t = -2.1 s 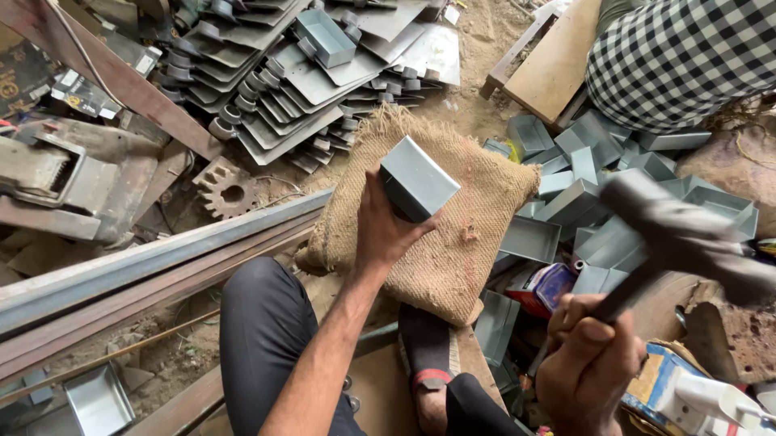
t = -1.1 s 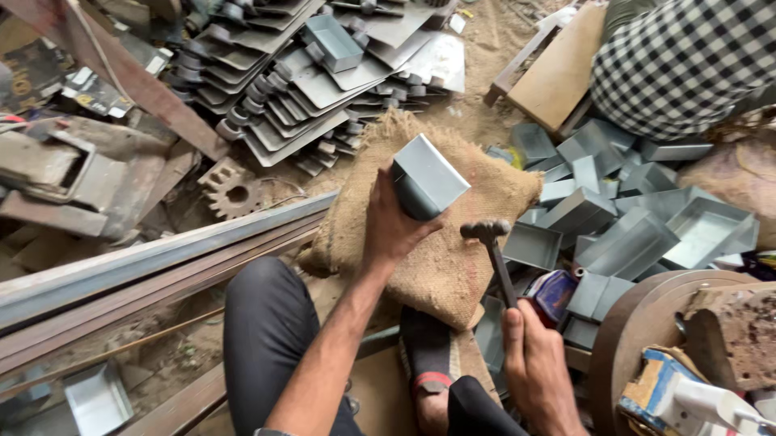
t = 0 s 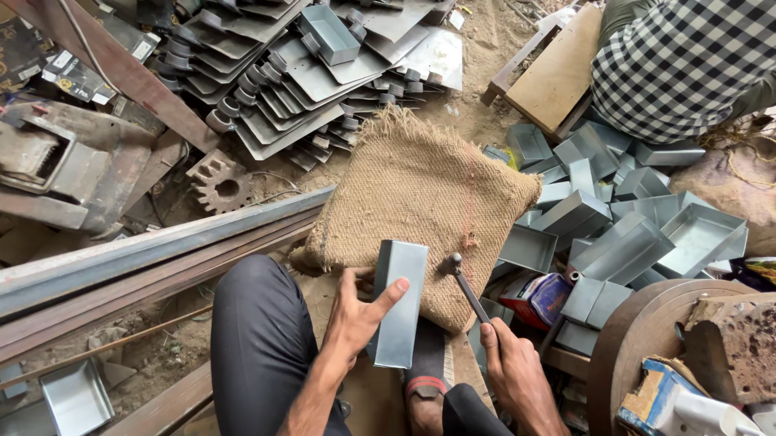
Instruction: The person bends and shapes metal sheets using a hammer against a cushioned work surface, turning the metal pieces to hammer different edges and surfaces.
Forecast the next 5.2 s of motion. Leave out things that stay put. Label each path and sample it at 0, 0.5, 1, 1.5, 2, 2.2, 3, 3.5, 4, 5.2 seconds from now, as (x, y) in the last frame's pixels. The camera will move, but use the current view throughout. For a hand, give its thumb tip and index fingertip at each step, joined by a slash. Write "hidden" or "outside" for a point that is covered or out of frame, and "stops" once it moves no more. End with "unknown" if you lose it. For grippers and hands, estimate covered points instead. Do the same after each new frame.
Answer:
small rectangular sheet-metal box: (399, 303) (424, 265) (426, 237) (424, 238) (426, 238) (425, 235) (426, 238) (432, 235) (438, 201) (457, 198)
ball-peen hammer: (469, 294) (473, 296) (533, 290) (540, 283) (503, 279) (551, 307) (487, 285) (503, 308) (522, 274) (477, 261)
left hand: (406, 283)/(372, 268) (450, 277)/(417, 227) (437, 255)/(441, 211) (437, 257)/(438, 212) (439, 256)/(439, 214) (436, 255)/(435, 210) (437, 258)/(440, 213) (448, 253)/(431, 222) (455, 236)/(448, 217) (476, 240)/(464, 218)
right hand: (485, 324)/(490, 341) (487, 325)/(489, 345) (544, 331)/(528, 341) (544, 325)/(528, 327) (514, 317)/(507, 329) (543, 336)/(524, 344) (493, 320)/(491, 319) (509, 348)/(503, 354) (545, 343)/(544, 299) (514, 324)/(497, 279)

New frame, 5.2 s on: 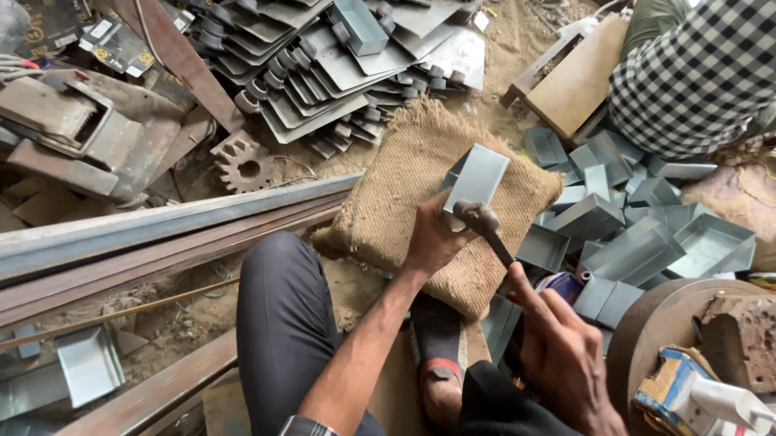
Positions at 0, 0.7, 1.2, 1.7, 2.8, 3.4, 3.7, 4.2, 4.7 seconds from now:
small rectangular sheet-metal box: (474, 185) (475, 188) (479, 191) (475, 193) (472, 187) (480, 214) (478, 166) (468, 176) (460, 185)
ball-peen hammer: (496, 243) (485, 218) (549, 200) (506, 189) (485, 260) (484, 266) (479, 260) (483, 252) (529, 250)
left hand: (491, 227)/(480, 206) (485, 230)/(476, 187) (490, 234)/(481, 209) (485, 235)/(476, 200) (482, 229)/(478, 212) (455, 159)/(489, 171) (467, 160)/(472, 190) (469, 178)/(458, 213) (459, 192)/(453, 217)
right hand: (528, 306)/(517, 260) (525, 292)/(507, 231) (566, 275)/(571, 222) (528, 253)/(525, 204) (483, 310)/(494, 268) (480, 314)/(491, 273) (479, 310)/(486, 270) (486, 307)/(491, 265) (528, 312)/(542, 270)

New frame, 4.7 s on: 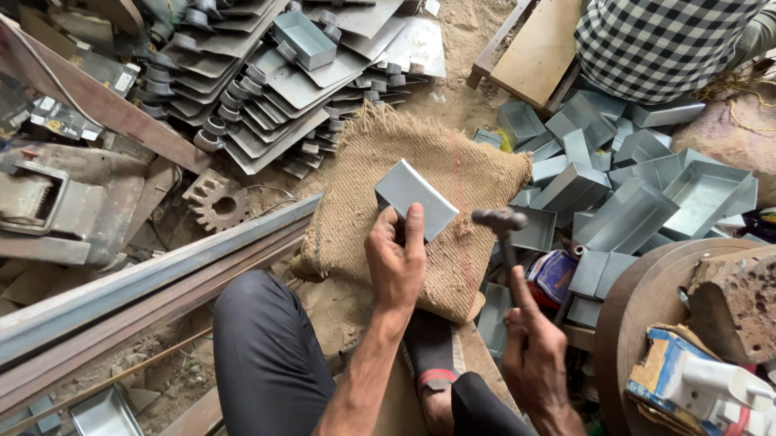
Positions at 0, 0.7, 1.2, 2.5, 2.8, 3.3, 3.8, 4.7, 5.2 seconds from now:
small rectangular sheet-metal box: (416, 201) (420, 204) (420, 208) (412, 197) (416, 250) (417, 242) (418, 240) (423, 242) (424, 243)
ball-peen hammer: (507, 251) (564, 271) (556, 265) (534, 290) (538, 273) (501, 264) (506, 252) (561, 271) (548, 283)
left hand: (415, 210)/(418, 234) (422, 214)/(423, 242) (420, 223)/(421, 223) (447, 224)/(447, 225) (436, 205)/(439, 204) (434, 250)/(421, 195) (432, 252)/(431, 206) stops
right hand: (517, 315)/(523, 270) (560, 322)/(574, 290) (562, 333)/(575, 293) (538, 348)/(548, 311) (542, 332)/(553, 293) (522, 326)/(519, 284) (522, 319)/(522, 273) (553, 327)/(570, 289) (533, 328)/(541, 297)

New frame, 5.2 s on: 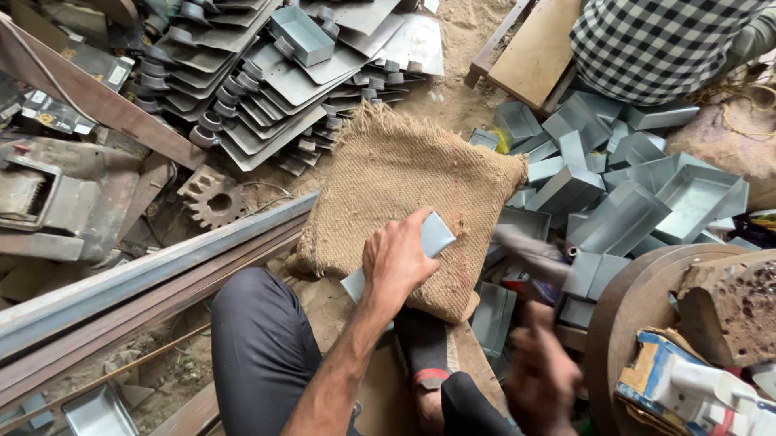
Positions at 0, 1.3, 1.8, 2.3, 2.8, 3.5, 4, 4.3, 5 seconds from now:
small rectangular sheet-metal box: (418, 247) (399, 260) (395, 253) (420, 267) (384, 194) (385, 203) (388, 200) stops
ball-peen hammer: (540, 288) (497, 260) (493, 272) (495, 233) (471, 286) (458, 229) (517, 253) (446, 249) (451, 269)
left hand: (426, 258)/(426, 214) (398, 291)/(373, 267) (401, 256)/(372, 250) (433, 290)/(396, 229) (416, 230)/(355, 181) (415, 235)/(352, 179) (413, 240)/(354, 181) (411, 243)/(354, 182) (417, 239)/(358, 179)
right hand: (524, 331)/(533, 302) (513, 321)/(510, 280) (507, 333)/(512, 290) (504, 256)/(496, 283) (477, 314)/(479, 279) (465, 267)/(458, 227) (505, 276)/(510, 249) (466, 288)/(449, 244) (469, 309)/(458, 267)

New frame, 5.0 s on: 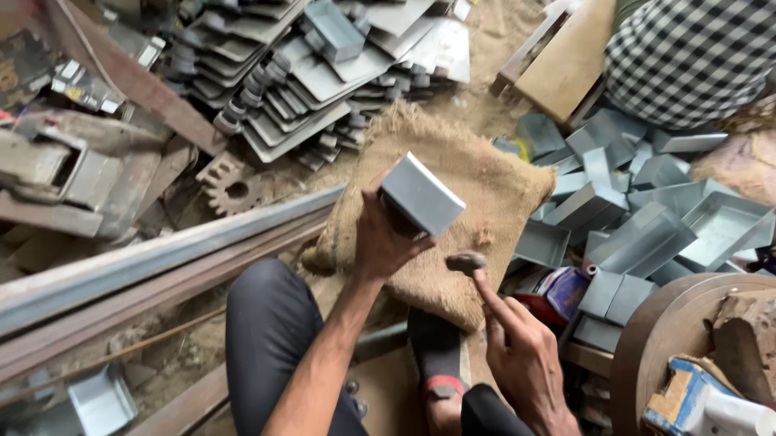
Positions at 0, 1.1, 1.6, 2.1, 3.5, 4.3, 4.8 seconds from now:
small rectangular sheet-metal box: (420, 199) (440, 237) (428, 233) (430, 234) (417, 218) (448, 278) (463, 273)
ball-peen hammer: (474, 274) (510, 311) (577, 248) (568, 242) (509, 296) (529, 305) (555, 290)
left hand: (442, 241)/(387, 174) (439, 249)/(426, 202) (438, 243)/(411, 220) (439, 243)/(414, 223) (443, 250)/(429, 234) (453, 269)/(461, 251) (466, 268)/(473, 252)
right hand: (489, 316)/(482, 273) (511, 341)/(518, 309) (566, 284)/(586, 247) (556, 276)/(580, 238) (507, 315)/(517, 278) (524, 322)/(536, 286) (550, 319)/(565, 277)

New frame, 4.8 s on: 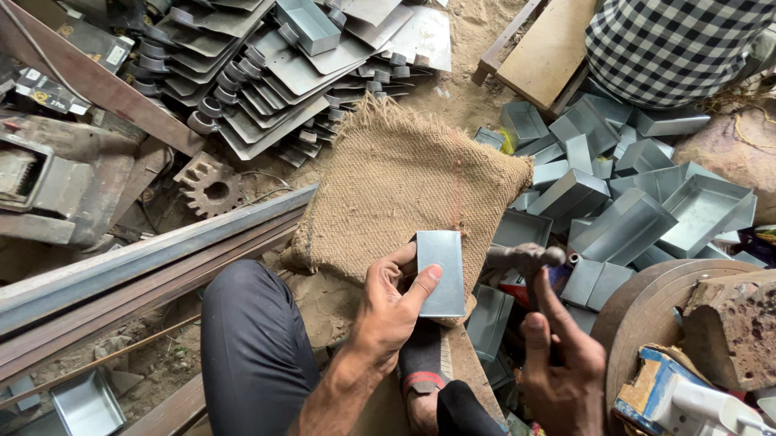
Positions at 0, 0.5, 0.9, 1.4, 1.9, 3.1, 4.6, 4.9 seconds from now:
small rectangular sheet-metal box: (439, 274) (447, 282) (421, 275) (394, 234) (410, 233) (422, 221) (428, 240) (432, 237)
ball-peen hammer: (533, 286) (447, 248) (531, 272) (489, 308) (494, 310) (487, 254) (497, 306) (623, 390)
left hand: (441, 269)/(449, 251) (441, 269)/(437, 250) (444, 309)/(435, 282) (405, 281)/(378, 228) (368, 247)/(374, 190) (434, 304)/(383, 181) (441, 283)/(390, 203) (440, 283)/(406, 194)
right hand: (529, 316)/(544, 272) (473, 291)/(452, 226) (527, 301)/(550, 245) (491, 330)/(496, 286) (495, 328)/(497, 289) (452, 260)/(472, 224) (508, 337)/(509, 309) (516, 332)/(528, 299)

